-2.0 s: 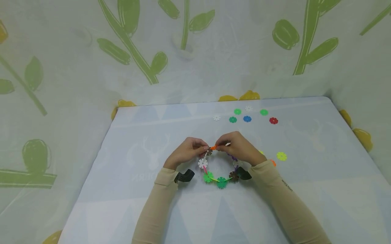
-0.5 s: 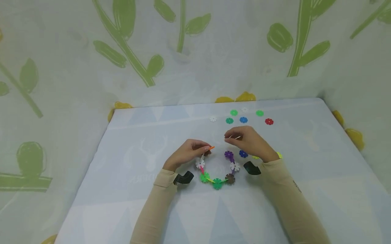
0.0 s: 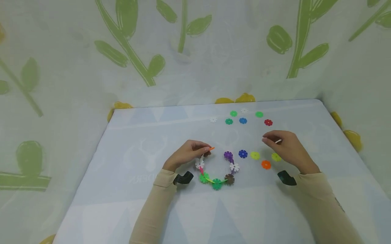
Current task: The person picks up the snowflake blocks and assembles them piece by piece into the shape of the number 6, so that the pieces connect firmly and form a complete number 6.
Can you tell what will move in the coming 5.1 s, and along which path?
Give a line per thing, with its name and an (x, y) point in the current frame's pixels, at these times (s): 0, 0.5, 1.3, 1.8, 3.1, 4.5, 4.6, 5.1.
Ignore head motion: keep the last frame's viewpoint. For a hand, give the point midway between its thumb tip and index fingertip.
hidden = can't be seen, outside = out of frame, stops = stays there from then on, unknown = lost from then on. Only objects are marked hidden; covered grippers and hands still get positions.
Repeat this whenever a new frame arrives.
yellow snowflake block: (276, 157) (276, 158) (268, 156) (241, 140) (220, 149) (218, 151) (217, 151) (213, 150)
right hand: (262, 141) (277, 158) (267, 154) (242, 139) (219, 147) (217, 149) (216, 149) (224, 149)

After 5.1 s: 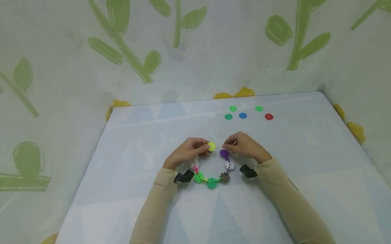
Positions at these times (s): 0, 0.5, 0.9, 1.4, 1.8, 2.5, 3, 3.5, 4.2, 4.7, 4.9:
dark blue snowflake block: hidden (243, 149) (242, 146) (225, 142) (218, 145) (216, 146) stops
right hand: (223, 146) (240, 145) (241, 149) (226, 143) (219, 146) (217, 148) (216, 150) (217, 147) (220, 151) stops

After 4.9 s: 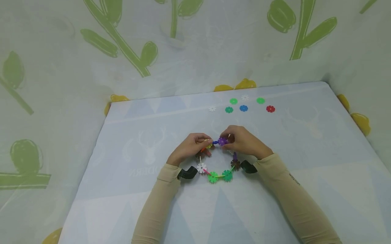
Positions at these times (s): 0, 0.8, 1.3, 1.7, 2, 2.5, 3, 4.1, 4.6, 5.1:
multicolored snowflake block assembly: (219, 160) (218, 160) (217, 155) (216, 149) (220, 144) (221, 145) (216, 155) (213, 159) (209, 160) (208, 160)
yellow snowflake block: (209, 146) (209, 145) (206, 142) (205, 138) (205, 138) (204, 144) (199, 157) (196, 167) (195, 171) (194, 171)
dark blue snowflake block: (216, 142) (215, 142) (211, 139) (208, 134) (207, 133) (206, 138) (200, 151) (196, 160) (193, 165) (193, 165)
orange snowflake block: hidden hidden (202, 147) (201, 143) (204, 144) (205, 151) (202, 163) (201, 172) stops
left hand: (212, 143) (212, 142) (208, 140) (204, 135) (204, 135) (205, 139) (202, 138) (201, 143) (195, 146) (194, 146)
right hand: (220, 144) (218, 143) (225, 137) (230, 136) (231, 134) (231, 133) (223, 138) (226, 132) (260, 124) (267, 154)

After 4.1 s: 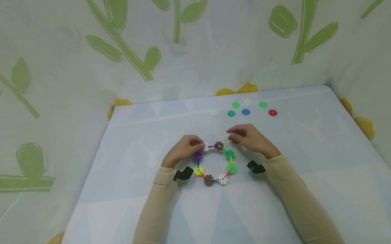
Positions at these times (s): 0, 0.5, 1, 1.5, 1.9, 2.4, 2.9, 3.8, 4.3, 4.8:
orange snowflake block: (270, 156) (270, 156) (270, 157) (263, 155) (237, 133) (217, 128) (209, 134) (203, 142) stops
right hand: (228, 135) (262, 128) (270, 158) (264, 151) (239, 131) (218, 127) (210, 132) (203, 137) stops

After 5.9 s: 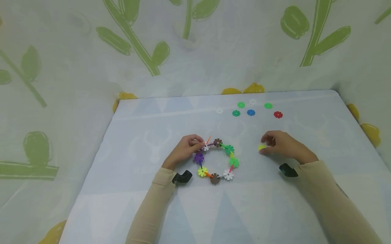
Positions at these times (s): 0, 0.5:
yellow snowflake block: (262, 148) (255, 142)
right hand: (260, 148) (254, 141)

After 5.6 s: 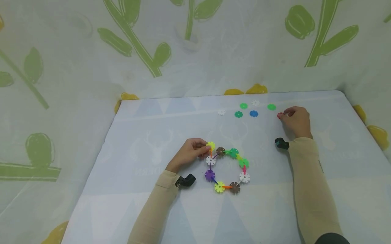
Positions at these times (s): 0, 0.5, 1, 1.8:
red snowflake block: (281, 115) (281, 120) (277, 123) (222, 130)
right hand: (282, 114) (283, 118) (278, 119) (223, 128)

